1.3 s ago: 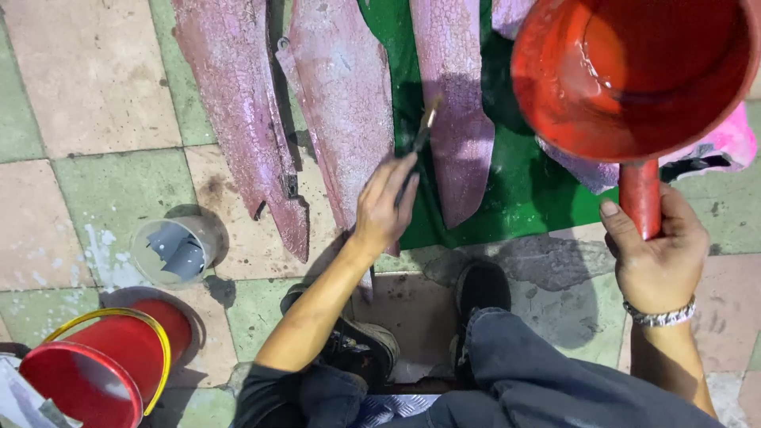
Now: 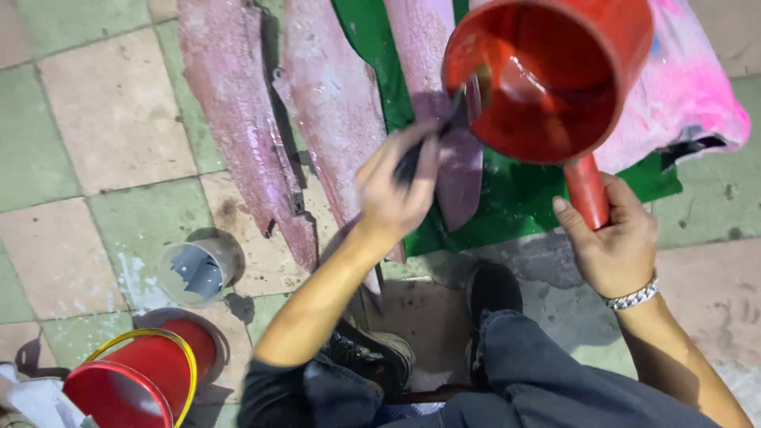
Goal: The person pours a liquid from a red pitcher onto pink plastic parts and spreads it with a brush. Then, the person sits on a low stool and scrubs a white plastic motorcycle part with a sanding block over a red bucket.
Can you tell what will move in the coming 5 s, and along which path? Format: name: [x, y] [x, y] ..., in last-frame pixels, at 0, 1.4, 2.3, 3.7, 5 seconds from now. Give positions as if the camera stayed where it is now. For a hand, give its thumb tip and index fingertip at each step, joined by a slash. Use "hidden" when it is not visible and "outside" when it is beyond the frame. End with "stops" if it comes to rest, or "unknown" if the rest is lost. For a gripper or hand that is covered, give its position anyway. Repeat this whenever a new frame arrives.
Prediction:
red plastic pitcher: [547, 78] [621, 19] outside outside outside
black-handled paintbrush: [449, 121] [420, 24] outside outside outside
left hand: [433, 146]/[431, 126] [387, 25]/[396, 21] outside outside [495, 12]/outside
right hand: [563, 207]/[583, 178] [621, 166]/[654, 132] [643, 117]/[667, 100] [625, 127]/[650, 106] [610, 136]/[631, 108]

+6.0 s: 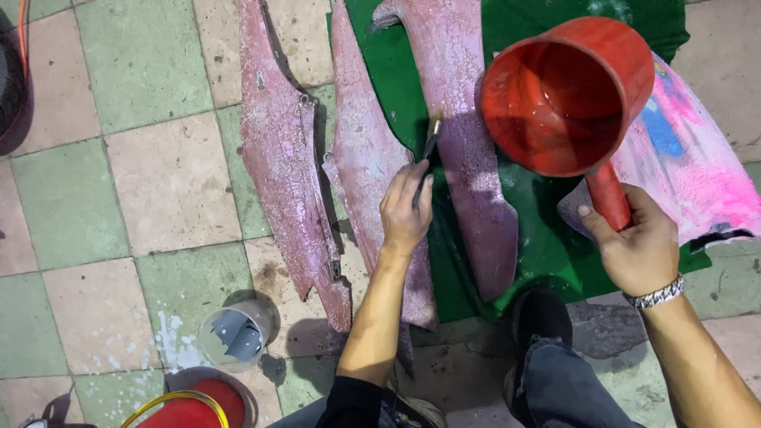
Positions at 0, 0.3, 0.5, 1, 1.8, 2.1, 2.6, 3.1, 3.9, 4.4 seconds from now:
red plastic pitcher: [568, 100] [566, 100] [567, 98] [570, 102] [545, 110] [527, 107] [569, 103] [569, 104] [571, 104] [571, 113]
black-handled paintbrush: [428, 147] [434, 162] [427, 144] [434, 189] [466, 136] [491, 139] [383, 108] [391, 79] [399, 99] [426, 168]
left hand: [431, 178]/[424, 162] [436, 195]/[433, 179] [433, 178]/[427, 162] [440, 219]/[434, 205] [459, 162]/[451, 143] [460, 142]/[468, 139] [360, 131]/[360, 112] [391, 97]/[384, 81] [404, 125]/[398, 109] [429, 189]/[423, 173]
right hand: [591, 215]/[612, 192] [592, 215]/[610, 192] [590, 213]/[609, 192] [590, 217]/[607, 197] [576, 219]/[591, 193] [566, 219]/[587, 189] [596, 216]/[617, 196] [597, 218]/[620, 196] [598, 217]/[620, 194] [599, 226]/[616, 205]

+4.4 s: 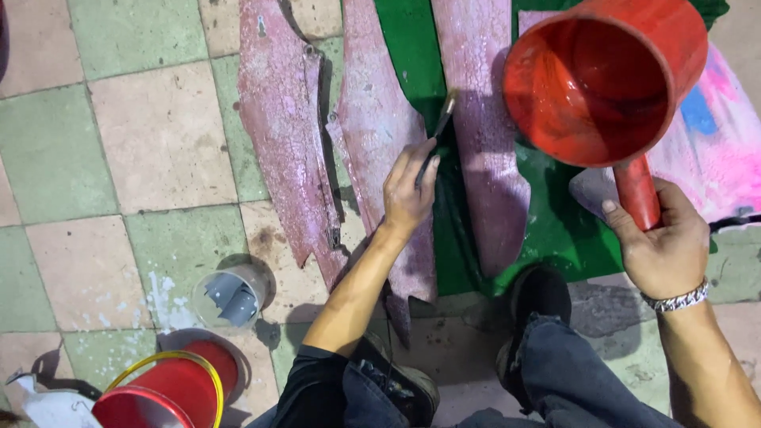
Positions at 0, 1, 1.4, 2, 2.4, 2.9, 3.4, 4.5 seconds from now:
red plastic pitcher: [602, 83] [600, 84] [546, 84] [498, 99] [554, 67] [543, 74] [543, 63] [508, 69]
black-handled paintbrush: [436, 136] [465, 219] [476, 114] [483, 132] [368, 172] [368, 169] [383, 158] [473, 104]
left hand: [437, 160]/[432, 141] [459, 243]/[456, 228] [469, 129]/[464, 111] [440, 133]/[454, 127] [340, 192]/[342, 176] [368, 190]/[361, 173] [386, 185]/[382, 165] [447, 113]/[446, 104]
right hand: [615, 210]/[636, 188] [613, 212]/[634, 190] [580, 212]/[605, 181] [566, 209]/[581, 172] [594, 183]/[609, 155] [588, 185]/[606, 154] [587, 182]/[607, 150] [567, 188]/[590, 149]

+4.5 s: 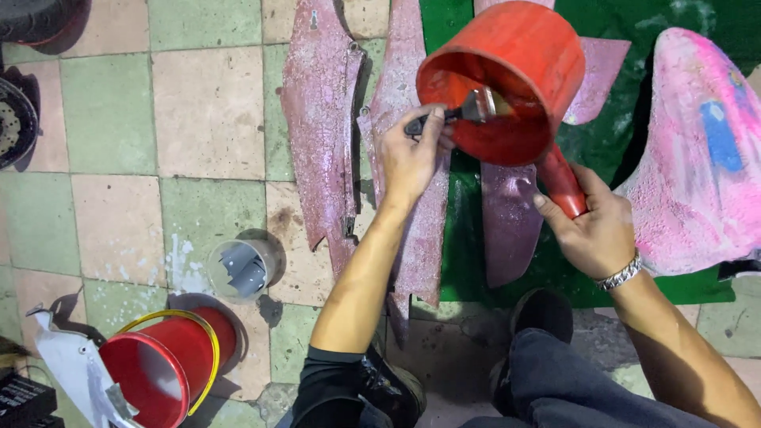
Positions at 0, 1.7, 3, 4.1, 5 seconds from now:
red plastic pitcher: [502, 86] [553, 98] outside outside hidden
black-handled paintbrush: [464, 111] [326, 26] [715, 387] [715, 387] hidden
left hand: [441, 116]/[443, 109] outside outside outside outside
right hand: [543, 200]/[568, 168] [567, 211]/[582, 185] outside outside outside

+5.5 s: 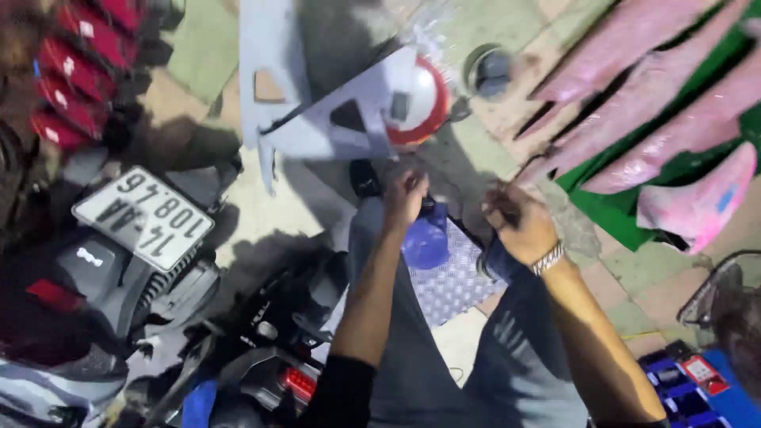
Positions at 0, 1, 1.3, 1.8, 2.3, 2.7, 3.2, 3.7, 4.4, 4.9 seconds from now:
white plastic motorcycle fairing: [345, 117] [375, 120] [375, 124] [371, 116] [369, 123] stops
dark gray sanding block: hidden hidden hidden hidden [424, 105] [421, 109] [421, 100] [429, 78] [433, 72] [436, 64]
left hand: [426, 177]/[424, 178] [404, 91]/[402, 76] [402, 115]/[401, 83] [412, 119]/[407, 77] [405, 85]/[397, 75] [403, 86]/[396, 75] [401, 87]/[394, 76] [400, 87]/[393, 76] [400, 82]/[389, 77] [397, 83]/[387, 77]
right hand: [485, 214]/[490, 201] [442, 97]/[442, 98] [438, 104]/[441, 91] [442, 101]/[449, 93] [423, 126]/[411, 106] [405, 135]/[408, 114] [403, 128]/[409, 104] [406, 101]/[420, 78] [410, 92]/[428, 69] [414, 77]/[434, 56]

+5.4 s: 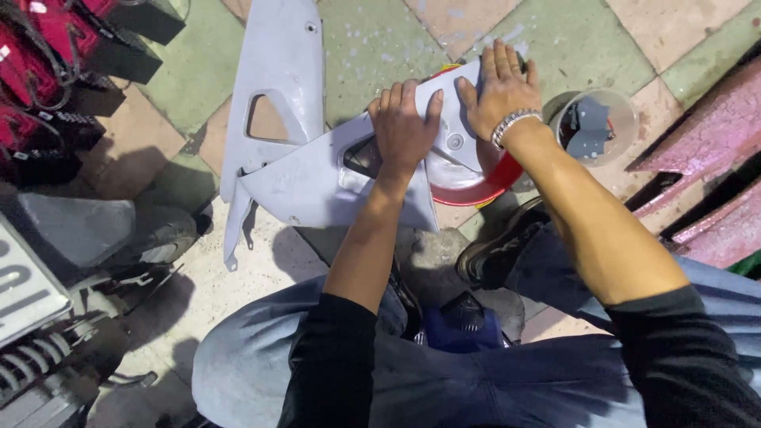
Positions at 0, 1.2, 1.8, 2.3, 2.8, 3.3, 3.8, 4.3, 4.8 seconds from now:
dark gray sanding block: [504, 59] [480, 63] [479, 59] [464, 79] [481, 55] [472, 109] [474, 109] [472, 123] [473, 145]
left hand: [439, 94]/[419, 84] [437, 90]/[415, 81] [436, 90]/[413, 82] [424, 92]/[414, 81] [418, 90]/[410, 83] [423, 97]/[416, 96] stops
right hand: [464, 82]/[493, 48] [446, 100]/[466, 56] [458, 85]/[469, 48] [439, 116]/[451, 77] [460, 83]/[465, 46] [450, 135]/[470, 95] [451, 141]/[465, 102] [444, 160]/[465, 112] [468, 144]/[481, 136]

